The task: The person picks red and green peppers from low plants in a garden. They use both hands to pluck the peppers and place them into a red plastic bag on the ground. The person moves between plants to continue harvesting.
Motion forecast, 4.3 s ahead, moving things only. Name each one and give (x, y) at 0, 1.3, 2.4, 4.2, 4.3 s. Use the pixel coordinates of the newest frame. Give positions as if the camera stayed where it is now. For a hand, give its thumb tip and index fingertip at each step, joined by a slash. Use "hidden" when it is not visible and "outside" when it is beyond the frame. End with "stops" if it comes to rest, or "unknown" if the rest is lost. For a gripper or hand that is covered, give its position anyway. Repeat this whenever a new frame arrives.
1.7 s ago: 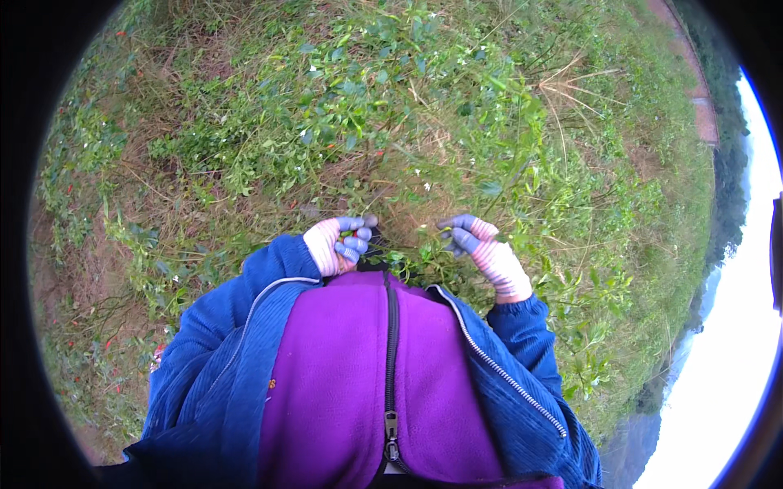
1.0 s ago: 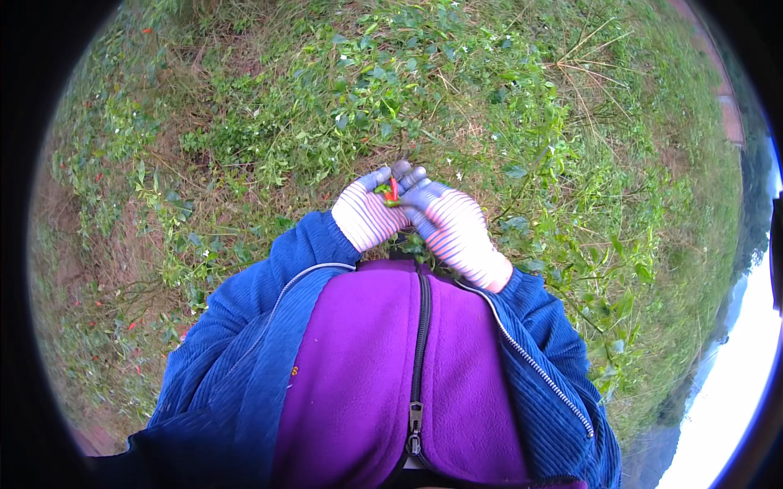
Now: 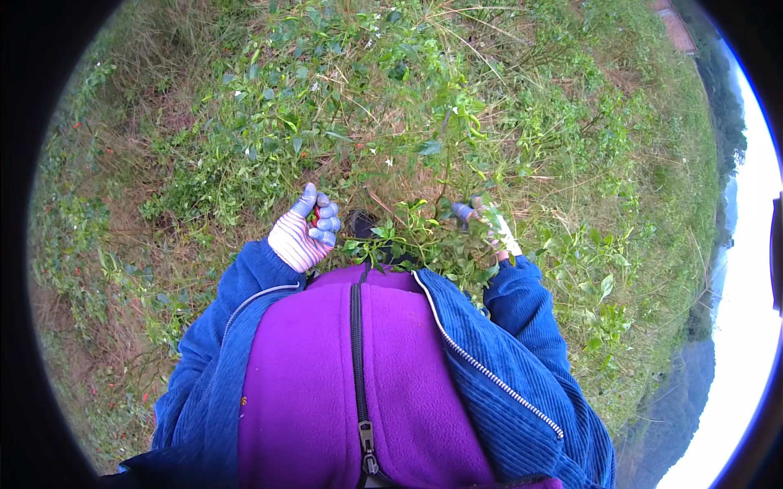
bunch of red and green chili peppers: (314, 216) (322, 231) (314, 215) (263, 197) (263, 198)
left hand: (308, 183)/(318, 202) (329, 205)/(340, 215) (310, 192)/(319, 193) (262, 159)/(269, 161) (261, 160)/(268, 162)
right hand: (463, 206)/(460, 201) (536, 189)/(541, 174) (359, 233)/(340, 210) (397, 201)/(392, 190) (398, 200)/(394, 189)

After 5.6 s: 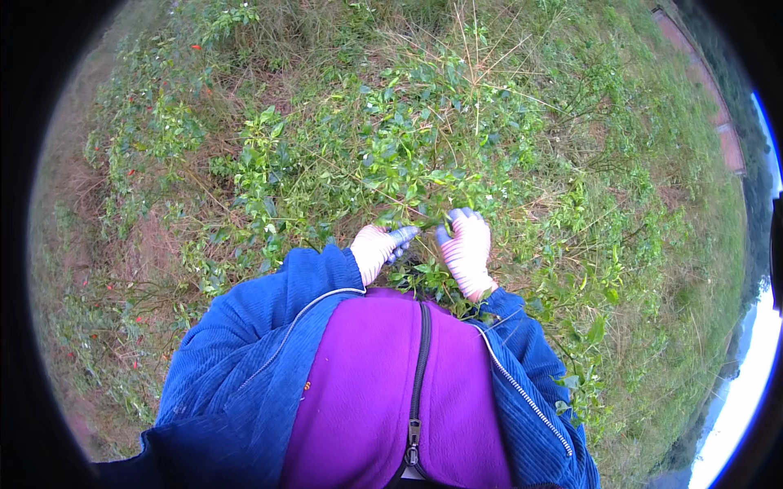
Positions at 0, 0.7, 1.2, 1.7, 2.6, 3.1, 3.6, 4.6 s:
bunch of red and green chili peppers: hidden (378, 245) (384, 246) hidden hidden hidden (364, 195) hidden
left hand: (415, 228)/(408, 238) (390, 226)/(395, 229) (399, 228)/(401, 234) (422, 232)/(417, 237) (384, 184)/(392, 189) (388, 187)/(389, 195) (373, 168)/(379, 181) (403, 265)/(427, 260)
right hand: (445, 227)/(452, 221) (458, 221)/(464, 213) (447, 220)/(453, 213) (435, 237)/(435, 229) (439, 244)/(425, 220) (437, 254)/(423, 232) (459, 238)/(448, 211) (477, 233)/(476, 231)

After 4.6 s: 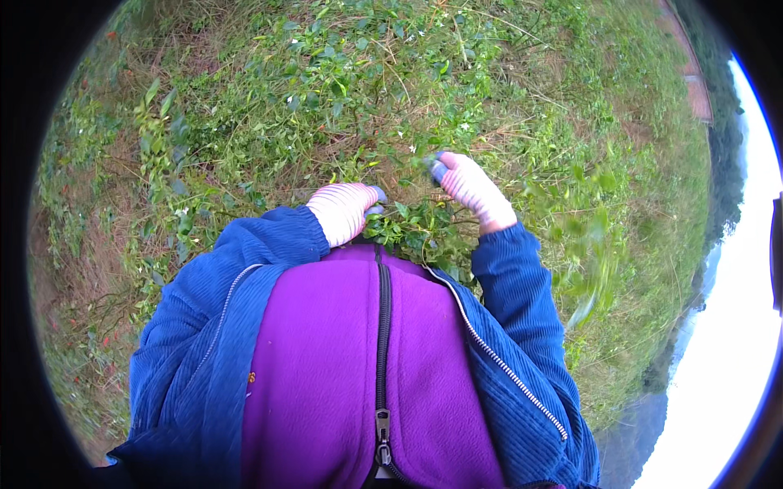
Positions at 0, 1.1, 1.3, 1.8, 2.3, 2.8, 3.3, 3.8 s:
left hand: (351, 215)/(377, 206) (377, 159)/(383, 161) (370, 151)/(376, 154) (384, 155)/(387, 173) (387, 191)/(386, 198) (409, 191)/(406, 189) (409, 144)/(406, 146) (397, 153)/(401, 162)
right hand: (431, 170)/(430, 167) (394, 177)/(391, 182) (413, 155)/(406, 158) (432, 132)/(424, 135) (448, 162)/(446, 159) (477, 119)/(480, 119) (412, 140)/(413, 132) (453, 142)/(450, 124)

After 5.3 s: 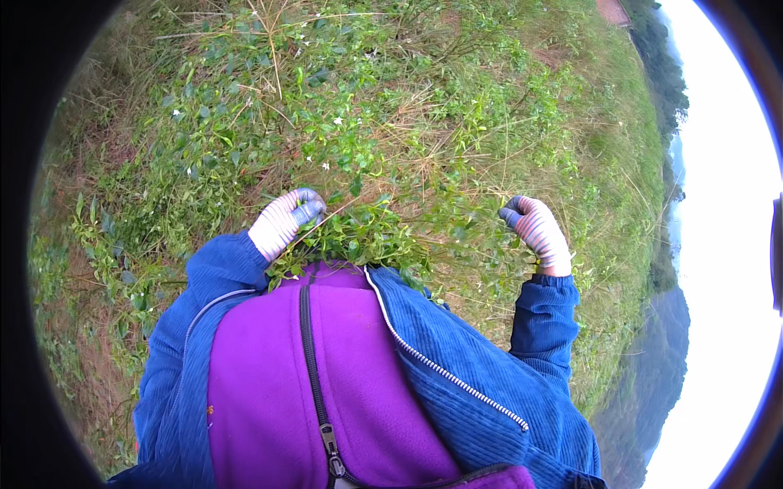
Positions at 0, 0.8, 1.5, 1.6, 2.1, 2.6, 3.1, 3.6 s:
bunch of red and green chili peppers: hidden hidden (281, 162) (299, 176) (280, 177) (299, 174) (314, 185) hidden
left hand: (320, 204)/(321, 208) (324, 203)/(323, 209) (305, 152)/(314, 145) (297, 149)/(310, 150) (273, 146)/(289, 150) (293, 140)/(310, 144) (320, 147)/(330, 164) (403, 188)/(410, 180)
right hand: (502, 214)/(507, 212) (553, 166)/(546, 161) (322, 167)/(326, 161) (320, 169)/(325, 162) (467, 112)/(477, 110) (434, 135)/(444, 134) (416, 170)/(415, 156) (429, 228)/(415, 218)

